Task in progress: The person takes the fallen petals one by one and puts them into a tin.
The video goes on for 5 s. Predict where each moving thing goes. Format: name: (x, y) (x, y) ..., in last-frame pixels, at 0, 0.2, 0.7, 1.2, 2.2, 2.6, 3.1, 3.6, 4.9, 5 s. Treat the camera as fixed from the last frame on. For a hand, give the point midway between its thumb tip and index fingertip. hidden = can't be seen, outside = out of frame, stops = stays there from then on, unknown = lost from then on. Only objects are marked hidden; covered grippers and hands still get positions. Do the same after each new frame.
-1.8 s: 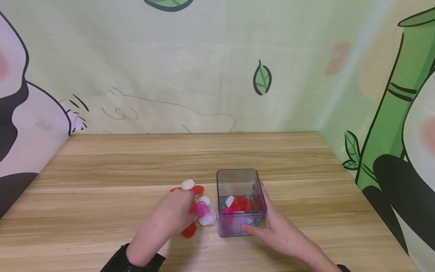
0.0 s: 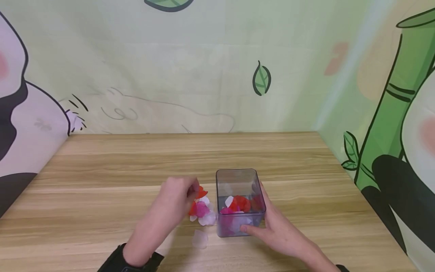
red petal: (202, 192) (205, 185) (219, 185) (233, 220) stops
pale pink petal: (200, 240) (200, 240) (200, 240) (200, 240) (200, 240) (200, 240) (201, 238) (201, 231) (217, 188) (221, 188)
left hand: (195, 189) (199, 182) (211, 182) (220, 188) (203, 216) (202, 227) (200, 228) (201, 222) (213, 185) (215, 186)

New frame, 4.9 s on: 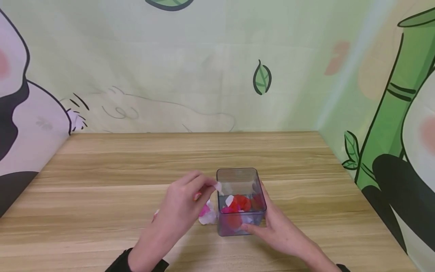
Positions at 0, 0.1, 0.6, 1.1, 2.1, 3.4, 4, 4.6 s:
pale pink petal: (217, 187) (221, 188) (236, 205) stops
red petal: (189, 201) (189, 201) (189, 201) (189, 201) (191, 204) (189, 197) (200, 182) (229, 191)
left hand: (213, 184) (216, 185) (217, 185) (193, 184) (190, 200) (183, 194) (193, 182) (219, 189)

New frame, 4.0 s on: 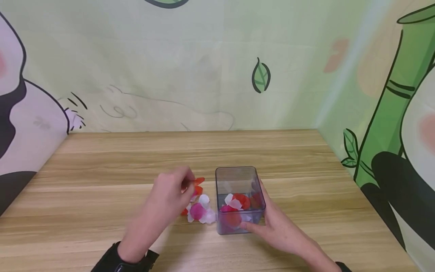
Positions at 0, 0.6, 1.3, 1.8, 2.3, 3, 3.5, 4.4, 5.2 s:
red petal: (199, 181) (228, 190) (231, 220) stops
magenta petal: (197, 212) (197, 212) (197, 212) (197, 212) (199, 211) (199, 199) (209, 184) (238, 199) (238, 199)
left hand: (192, 181) (218, 188) (203, 182) (198, 204) (200, 205) (200, 196) (210, 181) (218, 179) (185, 197)

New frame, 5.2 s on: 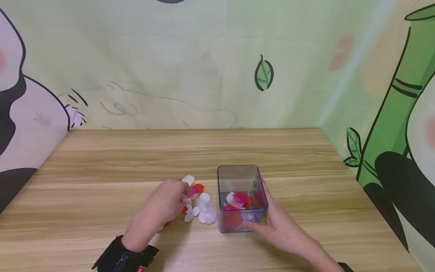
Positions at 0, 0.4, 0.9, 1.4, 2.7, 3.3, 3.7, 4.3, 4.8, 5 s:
red petal: (184, 209) (184, 208) (186, 207) (187, 197) (225, 190) (227, 205) stops
white petal: (211, 215) (211, 215) (211, 215) (211, 215) (211, 215) (211, 215) (211, 215) (214, 215) (206, 207) (207, 199)
left hand: (186, 195) (182, 197) (183, 197) (181, 191) (220, 186) (211, 194) (211, 214) (209, 213) (207, 203) (205, 193)

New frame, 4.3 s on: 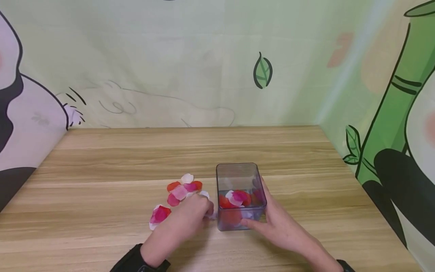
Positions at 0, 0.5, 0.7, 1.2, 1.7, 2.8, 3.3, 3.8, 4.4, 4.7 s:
white petal: (213, 214) (205, 205) (206, 197) (214, 179) (223, 182) (225, 194) stops
white petal: (192, 209) (192, 209) (192, 209) (192, 209) (192, 209) (192, 209) (196, 210) (194, 212) (200, 196) (210, 180)
left hand: (208, 211) (206, 201) (204, 192) (207, 179) (216, 183) (194, 198) (192, 203) (193, 200) (197, 187) (205, 175)

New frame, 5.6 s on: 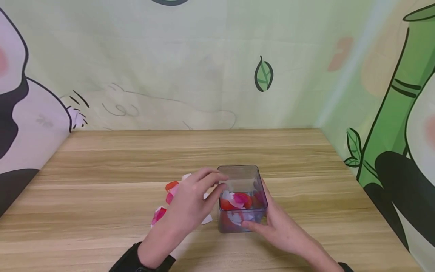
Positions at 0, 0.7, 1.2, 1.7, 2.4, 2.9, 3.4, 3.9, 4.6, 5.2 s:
magenta petal: (159, 216) (160, 216) (161, 216) (165, 207) (202, 182) (223, 188) (232, 193) (242, 201) stops
left hand: (223, 180) (184, 190) (165, 205) (170, 198) (198, 179) (219, 184) (224, 186) (207, 177) (172, 200) (169, 202)

